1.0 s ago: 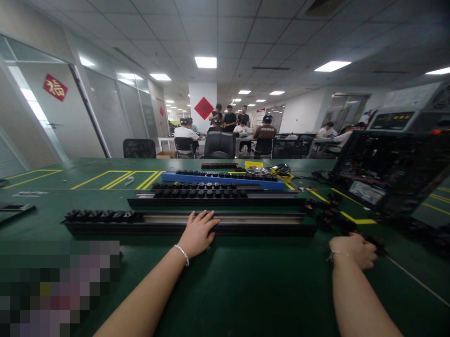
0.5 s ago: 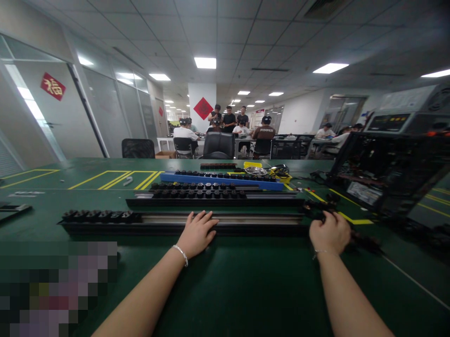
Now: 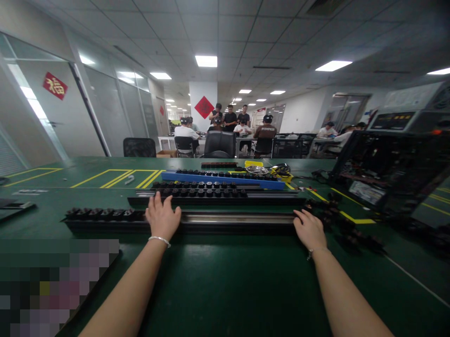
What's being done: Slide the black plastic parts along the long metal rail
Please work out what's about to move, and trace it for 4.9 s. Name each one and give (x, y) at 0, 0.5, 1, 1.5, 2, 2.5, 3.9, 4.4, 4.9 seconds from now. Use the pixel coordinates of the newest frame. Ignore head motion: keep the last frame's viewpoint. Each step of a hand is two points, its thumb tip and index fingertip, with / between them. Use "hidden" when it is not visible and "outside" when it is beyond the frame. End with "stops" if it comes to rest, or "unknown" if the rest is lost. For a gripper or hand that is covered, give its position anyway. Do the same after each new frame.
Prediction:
small black plastic part: hidden hidden hidden hidden (147, 213) (149, 213) (150, 212) (154, 212) (160, 212)
left hand: (177, 207)/(170, 197) (158, 211)/(144, 207) (156, 211)/(145, 208) (155, 212)/(145, 208) (154, 211)/(145, 209) (153, 211)/(146, 210) (154, 211)/(146, 206) (159, 211)/(151, 205) (164, 211)/(156, 205)
right hand: (297, 218)/(294, 212) (297, 218)/(294, 212) (297, 218)/(294, 212) (297, 218)/(294, 212) (298, 219)/(299, 213) (306, 219)/(309, 216) (295, 218)/(291, 213) stops

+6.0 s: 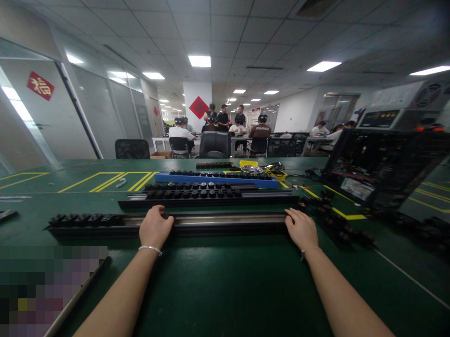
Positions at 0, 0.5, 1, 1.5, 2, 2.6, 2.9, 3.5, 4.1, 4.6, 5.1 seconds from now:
small black plastic part: (165, 215) (170, 215) (175, 216) (178, 216) (181, 216) (183, 216) (185, 216) (188, 216) (191, 217) (197, 217) (202, 217)
left hand: (169, 215)/(163, 208) (174, 216)/(168, 208) (178, 216)/(173, 209) (182, 215)/(176, 209) (186, 216)/(180, 210) (189, 216)/(183, 211) (191, 217)/(185, 212) (192, 217)/(186, 212) (194, 219)/(189, 212) (197, 220)/(193, 212) (199, 222)/(196, 215)

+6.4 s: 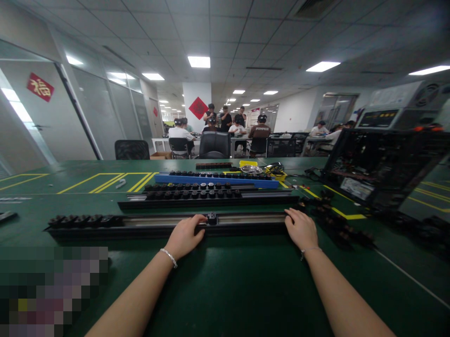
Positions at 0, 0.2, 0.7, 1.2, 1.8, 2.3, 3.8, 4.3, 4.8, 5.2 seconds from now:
small black plastic part: (212, 218) (213, 218) (218, 218) (220, 218) (223, 218) (225, 217) (237, 217) (241, 217) (245, 217) (248, 216)
left hand: (202, 230)/(207, 221) (203, 231)/(208, 221) (207, 239)/(214, 222) (208, 240)/(216, 223) (209, 243)/(218, 223) (210, 244)/(219, 225) (210, 242)/(218, 224) (209, 240)/(218, 224) (207, 236)/(213, 219) (206, 235)/(212, 220)
right hand: (288, 217)/(284, 212) (288, 217)/(284, 212) (288, 217)/(284, 212) (284, 216)/(281, 210) (228, 224)/(225, 212) (224, 219)/(224, 211) (236, 218)/(236, 211) (239, 218)/(240, 211) (244, 219)/(243, 211) (246, 219)/(246, 211)

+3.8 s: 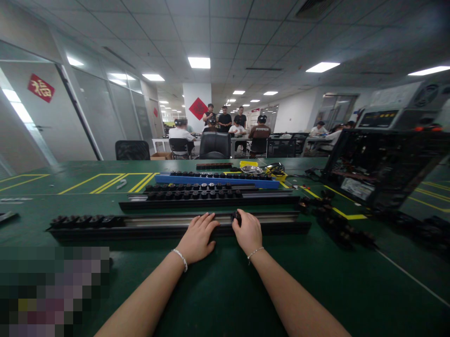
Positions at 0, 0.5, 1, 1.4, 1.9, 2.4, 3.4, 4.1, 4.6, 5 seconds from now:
small black plastic part: (238, 217) (242, 217) (246, 217) (249, 216) (252, 216) (254, 216) (259, 216) (266, 215) (268, 215) (273, 214)
left hand: (211, 242)/(219, 224) (210, 240)/(219, 225) (208, 237)/(214, 219) stops
right hand: (237, 218)/(237, 211) (240, 219)/(241, 211) (245, 219)/(244, 211) (247, 219)/(247, 211) (250, 219)/(251, 211) (252, 218)/(252, 211) (257, 218)/(257, 212) (264, 217)/(264, 210) (266, 217)/(267, 210) (270, 216)/(271, 210)

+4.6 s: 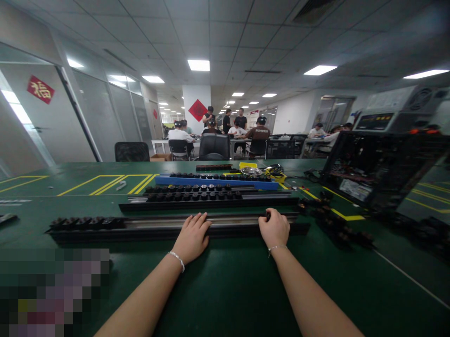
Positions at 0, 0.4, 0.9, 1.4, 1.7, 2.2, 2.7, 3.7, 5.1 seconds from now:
small black plastic part: (268, 216) (272, 215) (275, 215) (280, 214) (283, 214) (287, 214) (290, 215) (295, 215) (305, 215)
right hand: (266, 218)/(267, 212) (270, 218)/(270, 211) (273, 218)/(274, 210) (278, 218)/(279, 210) (281, 218)/(282, 210) (285, 218)/(286, 211) (288, 217)/(289, 211) (292, 217)/(293, 210) (303, 217)/(303, 210)

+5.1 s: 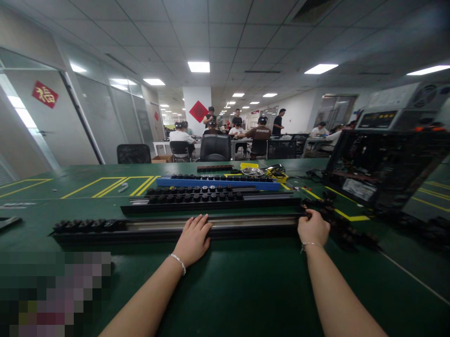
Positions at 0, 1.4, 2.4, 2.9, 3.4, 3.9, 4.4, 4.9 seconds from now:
small black plastic part: (308, 216) (317, 223) hidden hidden hidden hidden hidden hidden
left hand: (207, 238)/(213, 225) (209, 232)/(210, 221) (137, 222)/(124, 222) (133, 221)/(121, 226) (133, 221)/(122, 224) unknown
right hand: (306, 218)/(306, 211) (317, 224)/(314, 219) (325, 223)/(325, 217) (279, 218)/(274, 214) stops

